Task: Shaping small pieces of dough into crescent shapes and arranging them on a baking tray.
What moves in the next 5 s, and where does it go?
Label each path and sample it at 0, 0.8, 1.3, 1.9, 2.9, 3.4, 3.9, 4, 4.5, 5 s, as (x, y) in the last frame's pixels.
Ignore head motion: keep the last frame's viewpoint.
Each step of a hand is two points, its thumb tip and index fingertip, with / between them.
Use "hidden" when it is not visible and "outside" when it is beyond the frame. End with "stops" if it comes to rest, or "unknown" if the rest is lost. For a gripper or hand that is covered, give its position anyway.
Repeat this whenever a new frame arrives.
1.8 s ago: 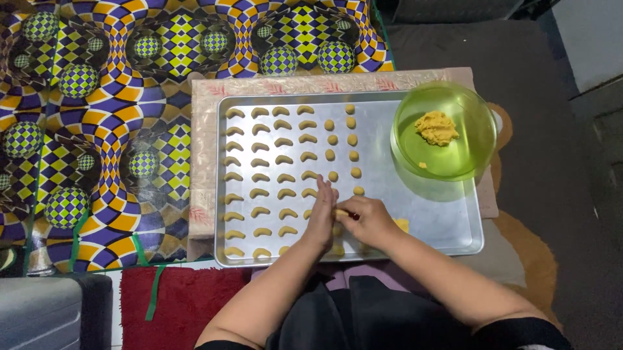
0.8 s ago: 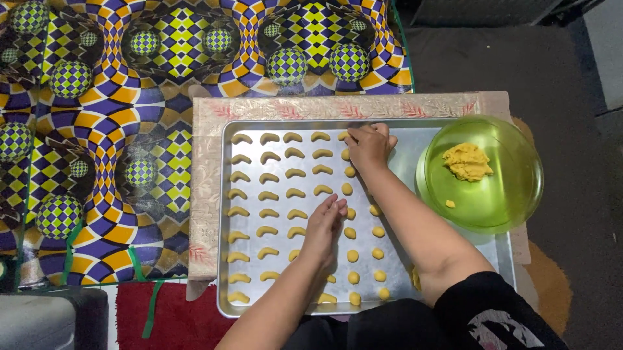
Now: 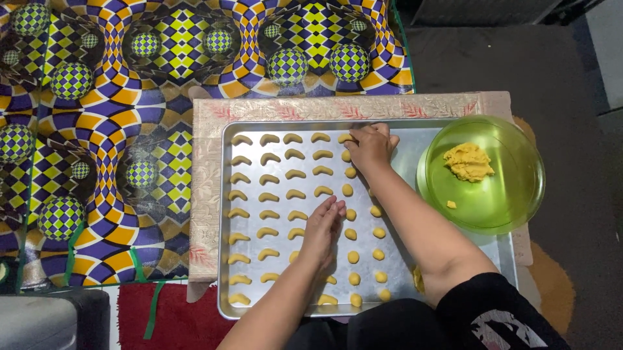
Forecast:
left hand: (334, 204)/(335, 196) (334, 204)/(335, 197) (319, 220)/(362, 220) (319, 279)/(370, 248) (324, 289)/(388, 264) (317, 348)/(354, 271) (317, 277)/(382, 256) (339, 317)/(383, 275) (321, 291)/(367, 260) (321, 276)/(385, 259)
right hand: (347, 144)/(349, 134) (364, 138)/(372, 130) (341, 247)/(343, 208) (354, 282)/(380, 238) (350, 297)/(372, 245) outside/(363, 267) (355, 295)/(372, 238) (351, 294)/(379, 234) outside/(350, 292) (360, 289)/(376, 239)

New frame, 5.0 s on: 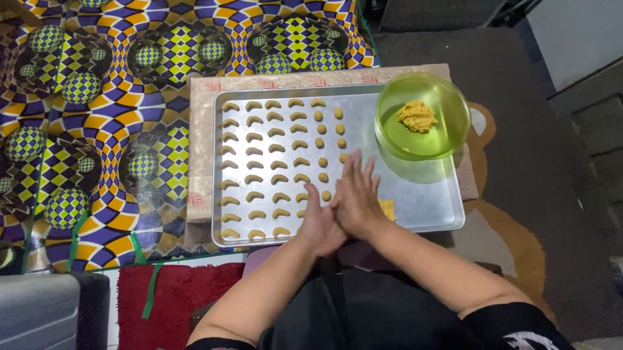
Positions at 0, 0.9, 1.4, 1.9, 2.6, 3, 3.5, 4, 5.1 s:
left hand: (296, 183)/(352, 179) (298, 176)/(349, 180) (285, 183)/(335, 171) (303, 186)/(356, 186) (297, 188)/(353, 188) (300, 183)/(349, 177) (291, 181)/(336, 173) (284, 185)/(336, 171) (283, 187)/(334, 171)
right hand: (333, 209)/(343, 161) (314, 224)/(321, 171) (320, 210)/(333, 168) (324, 222)/(336, 163) (322, 207)/(342, 159) (320, 214)/(341, 160) (309, 250)/(313, 191) (328, 207)/(339, 162) (317, 228)/(331, 171)

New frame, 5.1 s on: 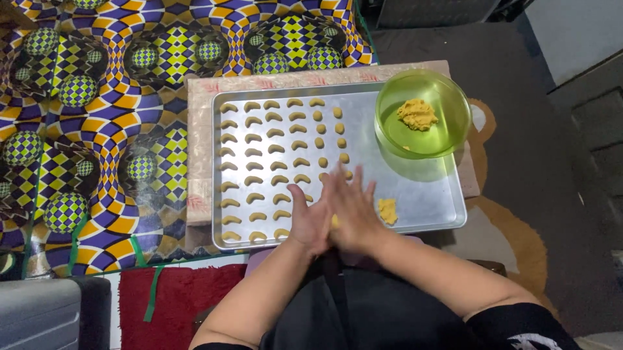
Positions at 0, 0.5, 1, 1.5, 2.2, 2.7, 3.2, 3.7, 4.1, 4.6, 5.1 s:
left hand: (284, 187)/(335, 171) (302, 194)/(344, 181) (298, 186)/(343, 181) (288, 183)/(352, 176) (285, 186)/(337, 172) (294, 193)/(346, 178) (293, 181)/(340, 166) (287, 191)/(332, 172) (285, 186)/(340, 170) (292, 191)/(354, 177) (289, 187)/(334, 163)
right hand: (319, 229)/(332, 170) (322, 215)/(343, 160) (310, 269)/(318, 194) (323, 224)/(338, 170) (319, 242)/(333, 179) (326, 213)/(346, 156) (309, 255)/(326, 181) (316, 251)/(328, 180) (321, 251)/(338, 172) (320, 219)/(335, 165) (318, 240)/(334, 169)

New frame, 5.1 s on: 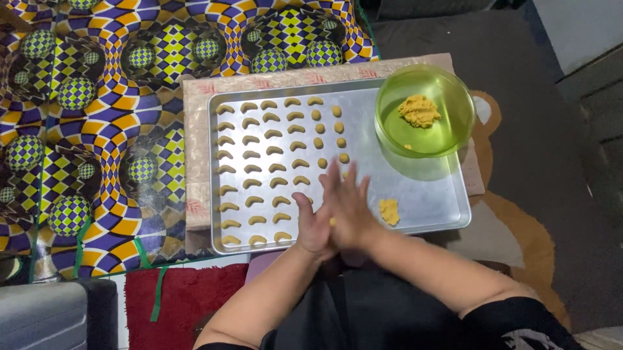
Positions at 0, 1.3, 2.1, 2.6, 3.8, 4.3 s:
small yellow dough piece: (333, 222) (333, 206) (337, 129) (341, 101) stops
small yellow dough piece: (316, 115) (316, 115) (316, 115) (316, 115) (304, 153) (303, 183)
left hand: (285, 193)/(333, 165) (281, 182)/(318, 169) (305, 163)/(302, 157) (305, 163)/(304, 158) (282, 159)/(298, 161) (292, 156)/(315, 156)
right hand: (317, 245)/(332, 172) (332, 216)/(327, 202) (340, 134)/(340, 127) (345, 105)/(345, 96) (308, 161)/(309, 149) (346, 107)/(353, 99)

